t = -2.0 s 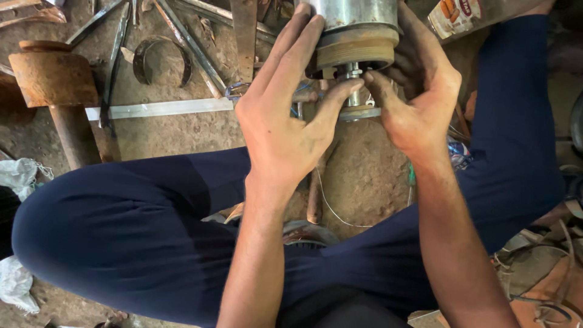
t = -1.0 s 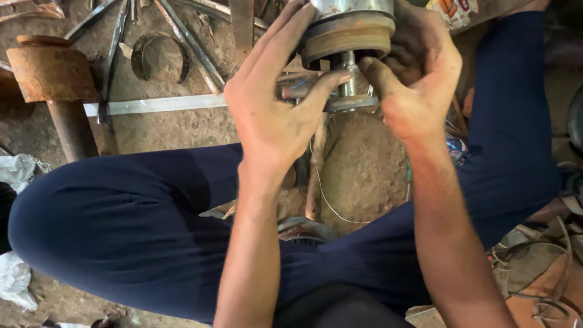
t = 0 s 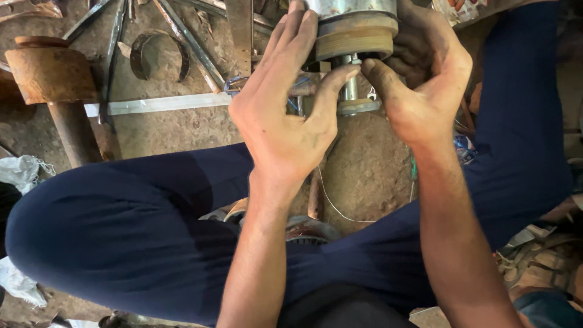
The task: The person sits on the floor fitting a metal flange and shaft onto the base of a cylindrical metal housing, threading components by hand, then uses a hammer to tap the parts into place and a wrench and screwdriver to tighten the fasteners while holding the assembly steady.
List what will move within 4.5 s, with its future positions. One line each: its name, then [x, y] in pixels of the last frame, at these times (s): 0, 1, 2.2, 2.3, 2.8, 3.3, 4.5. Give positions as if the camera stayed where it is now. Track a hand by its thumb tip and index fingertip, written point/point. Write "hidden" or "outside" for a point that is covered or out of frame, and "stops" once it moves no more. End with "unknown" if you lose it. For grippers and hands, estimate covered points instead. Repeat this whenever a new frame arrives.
steel cylindrical housing with flange and shaft: [352, 16] [362, 26] [335, 51] [334, 49] [342, 50] [356, 69] [358, 18]
small steel bolt with nut: [355, 62] hidden [349, 90] [347, 89] [350, 88] [368, 93] [368, 93]
left hand: [347, 67]/[307, 10] [362, 86]/[369, 71] [359, 97]/[337, 115] [353, 98]/[331, 112] [361, 95]/[331, 96] [374, 108]/[344, 107] [313, 3]/[334, 12]
right hand: [363, 59]/[393, 4] [373, 73]/[413, 9] [363, 86]/[395, 22] [361, 91]/[391, 25] [359, 79]/[393, 19] [417, 76]/[422, 71] [382, 127]/[385, 121]

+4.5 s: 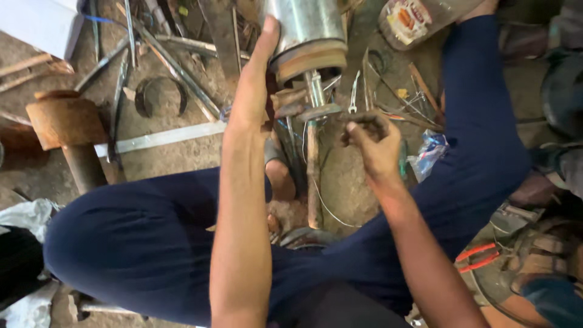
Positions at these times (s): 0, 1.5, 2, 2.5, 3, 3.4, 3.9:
steel cylindrical housing with flange and shaft: [305, 29] [284, 51] stops
left hand: [269, 21]/[293, 32] [280, 122]/[282, 98] [273, 130]/[276, 100] [268, 127]/[271, 107] [274, 106]/[248, 89] [232, 112]/[218, 101] [186, 115]/[198, 107]
right hand: [350, 126]/[352, 121] [303, 108]/[289, 99] [297, 109]/[281, 98] [296, 104]/[280, 97] [276, 105]/[269, 97] [268, 103]/[255, 93] [312, 146]/[314, 140]

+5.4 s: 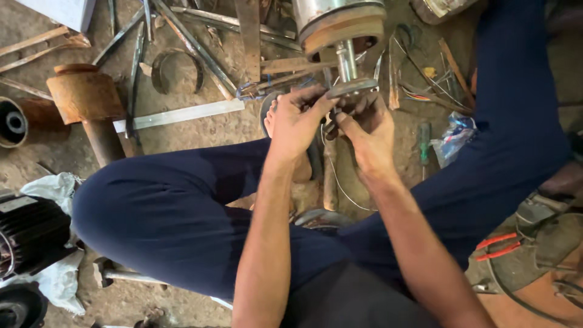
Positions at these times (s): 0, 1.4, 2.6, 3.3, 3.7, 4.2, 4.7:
thin dark metal hand tool: [333, 117] [335, 108] [330, 106] [339, 98] [337, 101] [342, 101] [345, 98]
left hand: [334, 97]/[339, 94] [330, 76]/[332, 77] [333, 70]/[334, 76] [339, 66]/[336, 74] [333, 67]/[340, 71] [343, 70]/[341, 71] [344, 68]/[340, 73]
right hand: [339, 115]/[351, 105] [352, 111]/[338, 101] [331, 111]/[327, 119] [340, 106]/[333, 112] [347, 113]/[336, 107] [349, 110]/[338, 112] [352, 106]/[341, 113]

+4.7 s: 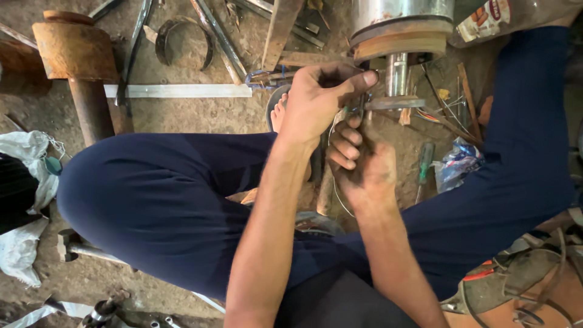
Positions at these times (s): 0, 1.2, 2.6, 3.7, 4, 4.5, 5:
steel cylindrical housing with flange and shaft: [402, 18] outside outside outside outside outside outside
thin dark metal hand tool: [363, 108] [342, 125] hidden hidden [459, 102] [533, 21] [536, 52]
left hand: [371, 79]/[364, 82] [372, 66]/[359, 39] [331, 67]/[366, 71] [359, 20]/[382, 33] [399, 1]/[424, 26] [395, 15]/[418, 36] [355, 25]/[366, 44]
right hand: [367, 118]/[356, 123] [343, 129]/[343, 129] [358, 114]/[366, 102] [415, 116]/[413, 121] [466, 109]/[463, 104] [502, 48]/[487, 51] [500, 79]/[488, 84]

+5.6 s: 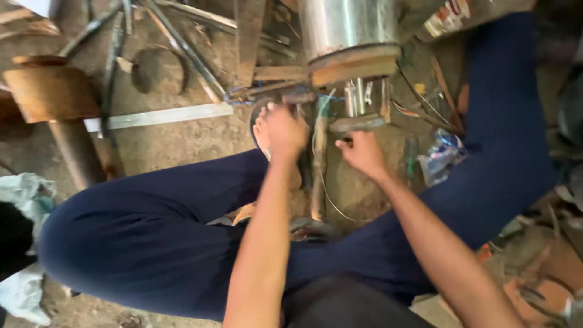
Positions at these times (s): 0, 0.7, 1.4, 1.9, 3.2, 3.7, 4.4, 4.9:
sledge hammer with metal handle: [100, 301] [100, 301] [100, 301] [100, 301] [100, 301] [126, 313] outside [525, 73]
thin dark metal hand tool: [344, 140] [321, 155] [356, 225] [381, 150] hidden hidden hidden hidden
left hand: [292, 105]/[282, 110] [285, 120]/[262, 108] [289, 119]/[272, 111] [292, 91]/[284, 86] [190, 215]/[170, 199] unknown
right hand: [332, 141]/[341, 139] [311, 156]/[318, 155] [351, 228]/[347, 216] [371, 149]/[360, 145] unknown

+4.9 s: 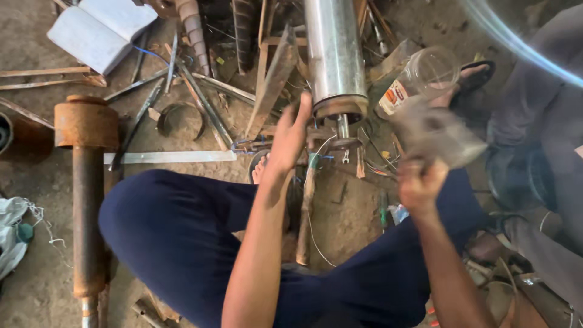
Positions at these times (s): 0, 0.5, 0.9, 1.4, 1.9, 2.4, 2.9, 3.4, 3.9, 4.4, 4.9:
steel cylindrical housing with flange and shaft: [334, 53] [335, 65] [335, 71] [337, 74] [338, 75] [340, 78] [344, 81] [346, 78] [347, 73] [348, 75] [340, 83]
sledge hammer with metal handle: [440, 137] [394, 158] [405, 159] [394, 142] [408, 162] [392, 143] [419, 159] [408, 125] [423, 145] [409, 112] [428, 147]
left hand: [302, 101]/[310, 104] [326, 99]/[334, 103] [327, 98]/[339, 102] [327, 96]/[336, 101] [326, 97]/[335, 101] [323, 98]/[330, 101] [316, 88]/[345, 96] [321, 85]/[348, 108] [320, 87]/[347, 92] [319, 87]/[346, 92] [352, 98]/[326, 92]
right hand: [412, 157]/[412, 154] [384, 160]/[383, 148] [389, 158]/[402, 143] [392, 158]/[406, 151] [394, 156]/[408, 149] [393, 159]/[410, 153] [394, 156]/[410, 146] [403, 171]/[423, 133] [398, 164]/[423, 134] [422, 164]/[441, 126] [415, 175]/[403, 176]

